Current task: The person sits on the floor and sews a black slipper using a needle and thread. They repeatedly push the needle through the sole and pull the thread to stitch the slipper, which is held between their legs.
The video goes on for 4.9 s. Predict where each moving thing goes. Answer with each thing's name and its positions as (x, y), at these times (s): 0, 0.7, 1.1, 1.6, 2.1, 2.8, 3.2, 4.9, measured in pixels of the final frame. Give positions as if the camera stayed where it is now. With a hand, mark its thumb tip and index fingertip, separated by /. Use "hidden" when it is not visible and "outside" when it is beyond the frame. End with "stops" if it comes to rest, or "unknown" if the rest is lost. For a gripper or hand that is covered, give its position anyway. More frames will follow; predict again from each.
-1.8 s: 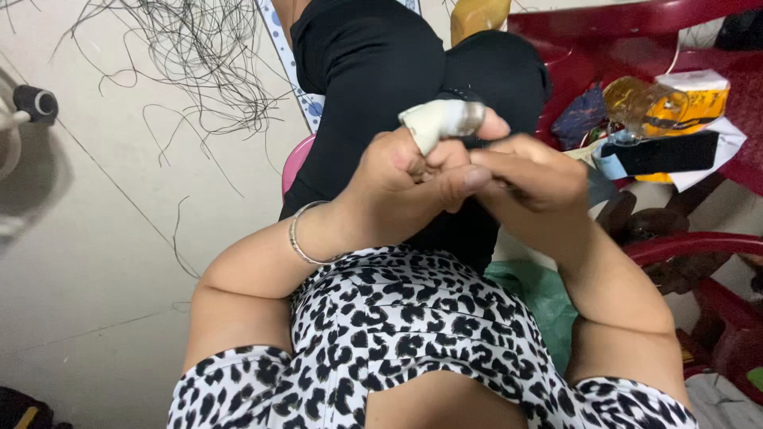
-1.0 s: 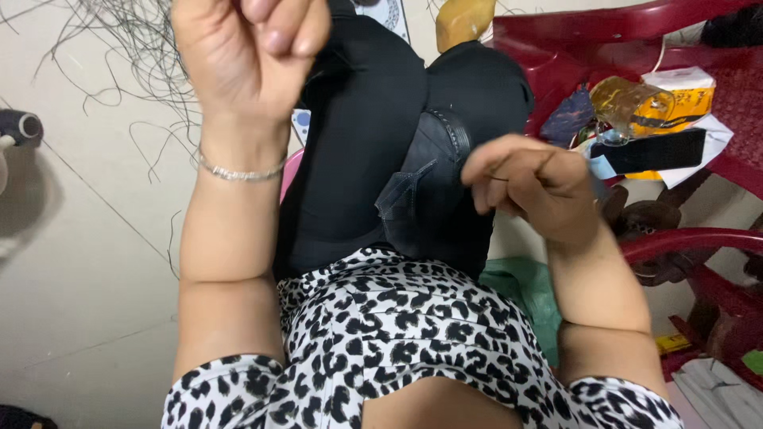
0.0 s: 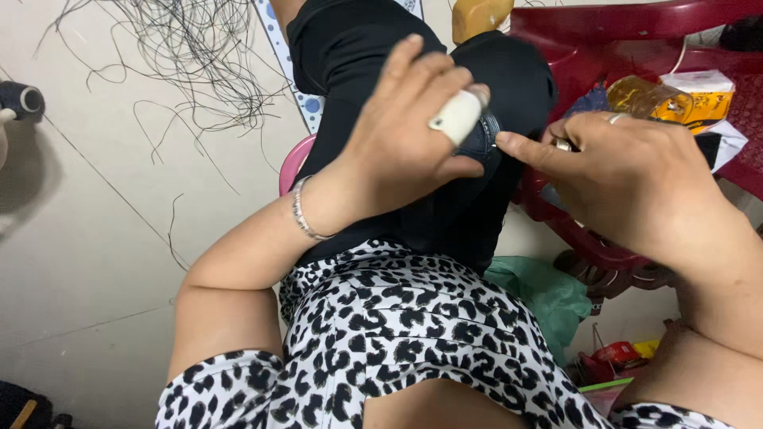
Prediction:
black slipper: (475, 153) (474, 168) (479, 172) (481, 160) (465, 147) (448, 185) stops
left hand: (484, 173)/(482, 86) (459, 156)/(438, 185) (476, 166)/(464, 171) (506, 187)/(468, 152) (481, 166)/(449, 181) (453, 156)/(467, 152) (455, 125)/(467, 84) (435, 117)/(438, 91)
right hand: (569, 156)/(509, 145) (510, 154)/(512, 126) (523, 156)/(510, 140) (537, 161)/(514, 149) (524, 164)/(504, 135) (508, 149)/(513, 130) (750, 123)/(729, 78) (567, 203)/(581, 231)

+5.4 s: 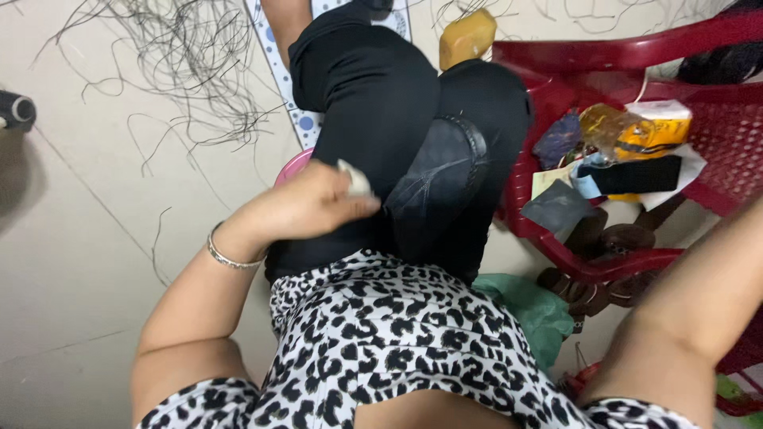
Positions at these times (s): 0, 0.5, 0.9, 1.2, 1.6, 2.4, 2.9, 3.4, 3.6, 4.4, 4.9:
black slipper: (438, 181) (438, 181) (438, 181) (438, 181) (438, 181) (448, 201) (460, 189) (471, 179) (472, 177) (484, 190) (467, 167)
metal sewing awl needle: hidden hidden hidden hidden hidden (475, 227) (501, 204) (485, 199) stops
black sewing thread: (445, 126) (347, 61) hidden hidden hidden (333, 212) hidden hidden hidden hidden hidden
left hand: (377, 206)/(346, 213) outside (505, 183)/(491, 160) (155, 110)/(202, 140) (354, 150)/(348, 109) (177, 244)/(198, 230) (388, 180)/(392, 145) (472, 186)/(501, 142) (474, 183)/(488, 139) (498, 192)/(473, 143) (468, 199)/(475, 187)
right hand: outside/(728, 83) (520, 139)/(514, 196) (528, 169)/(501, 193) (487, 158)/(508, 102) (529, 173)/(552, 144) (456, 202)/(503, 183) (524, 228)/(512, 208) (511, 218)/(494, 201) (511, 215)/(497, 195) (495, 198)/(504, 192) (491, 206)/(496, 186)

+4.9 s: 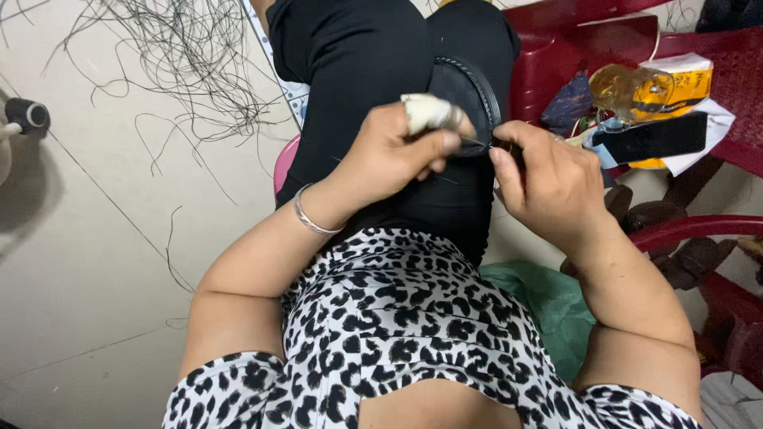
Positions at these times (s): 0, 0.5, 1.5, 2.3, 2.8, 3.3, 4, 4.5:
black slipper: (460, 105) (461, 105) (461, 119) (461, 119) (461, 119) (461, 119) (472, 118) (460, 104)
metal sewing awl needle: (489, 145) (584, 183) (520, 200) hidden hidden (494, 152) (487, 134) (492, 143)
black sewing thread: hidden hidden hidden hidden hidden (377, 123) (349, 120) (470, 140)
left hand: (463, 140)/(471, 128) (476, 174)/(491, 90) (447, 147)/(445, 109) (178, 29)/outside (482, 138)/(469, 65) (188, 62)/(171, 58) (491, 160)/(484, 73) (457, 136)/(464, 130)
right hand: (493, 154)/(496, 131) (553, 188)/(550, 143) (485, 191)/(472, 168) (488, 175)/(477, 171) (568, 160)/(531, 185) (525, 165)/(505, 144) (501, 145)/(514, 135) (500, 147)/(506, 119)

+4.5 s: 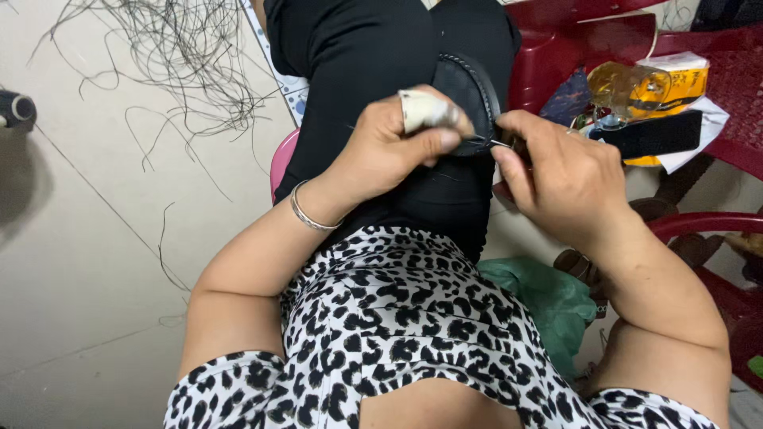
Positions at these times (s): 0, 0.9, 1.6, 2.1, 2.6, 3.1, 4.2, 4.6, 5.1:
metal sewing awl needle: (494, 143) (487, 141) (492, 137) (579, 162) (535, 159) (539, 156) (492, 191) (522, 175) (576, 147)
black sewing thread: (472, 139) (392, 123) (453, 129) hidden hidden hidden hidden hidden (362, 92)
left hand: (459, 136)/(467, 129) (468, 150)/(434, 176) (444, 140)/(450, 137) (458, 139)/(462, 104) (471, 146)/(469, 86) (450, 129)/(453, 90) (480, 197)/(485, 138) (399, 192)/(355, 193) outside
right hand: (502, 147)/(508, 119) (535, 159)/(499, 139) (511, 147)/(511, 126) (555, 189)/(562, 138) (510, 147)/(504, 149) (508, 142)/(503, 151) (456, 180)/(454, 167) outside (555, 122)/(518, 172)

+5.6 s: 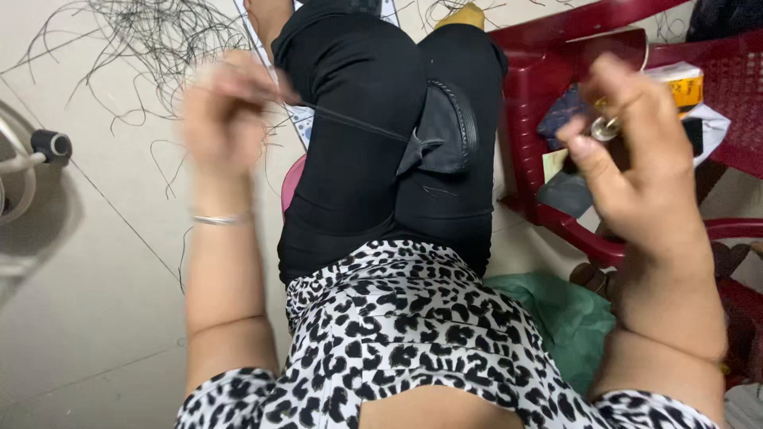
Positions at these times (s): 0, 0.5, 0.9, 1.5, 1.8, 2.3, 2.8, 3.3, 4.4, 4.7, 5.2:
black slipper: (442, 131) (442, 131) (463, 133) (480, 113) (550, 137) stops
metal sewing awl needle: (603, 129) (475, 156) (487, 149) (478, 150) (507, 156) (567, 166) (571, 181) (519, 168) hidden hidden hidden
black sewing thread: (352, 122) hidden hidden hidden hidden (517, 157) (488, 150) (459, 144) (454, 165) hidden hidden
left hand: (225, 75)/(247, 104) (454, 171)/(433, 94) (489, 171)/(470, 98) (473, 171)/(457, 135) (447, 202)/(448, 186) (446, 140)/(449, 102) (421, 123)/(421, 97) (432, 135)/(429, 109) (440, 179)/(435, 146) (380, 197)/(379, 193) (143, 75)/(194, 52)
right hand: (575, 133)/(595, 70) (515, 176)/(487, 150) (528, 166)/(496, 143) (490, 163)/(482, 139) (513, 146)/(501, 142) (597, 173)/(575, 151) (538, 172)/(535, 182) (487, 160)/(493, 146) (460, 174)/(461, 168) outside (511, 165)/(492, 164)

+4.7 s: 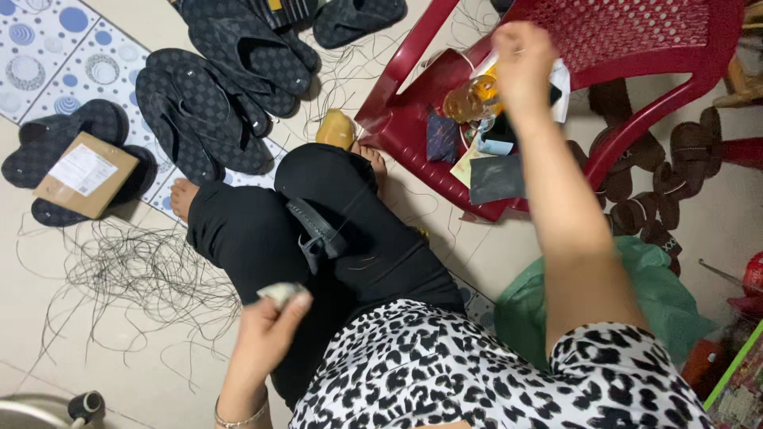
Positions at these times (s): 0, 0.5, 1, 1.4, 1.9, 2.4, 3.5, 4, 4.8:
metal sewing awl needle: hidden hidden (349, 242) (371, 198) (373, 239) (409, 199) (358, 242) (356, 244) (353, 248)
black sewing thread: hidden hidden hidden (266, 259) (299, 240) (304, 283) (265, 304) hidden hidden
left hand: (306, 300)/(309, 296) (55, 346)/(76, 315) (315, 247)/(303, 235) (139, 324)/(142, 327) (340, 264)/(327, 247) (248, 317)/(224, 311) (355, 265)/(328, 205) (369, 293)/(369, 281) (330, 306)/(332, 300)
right hand: (504, 37)/(497, 34) (346, 234)/(342, 237) (303, 263)/(302, 268) (336, 206)/(328, 187) (351, 232)/(326, 208) (394, 209)/(390, 152) (371, 240)/(368, 230) (375, 242)/(365, 232) (375, 243)/(357, 234)

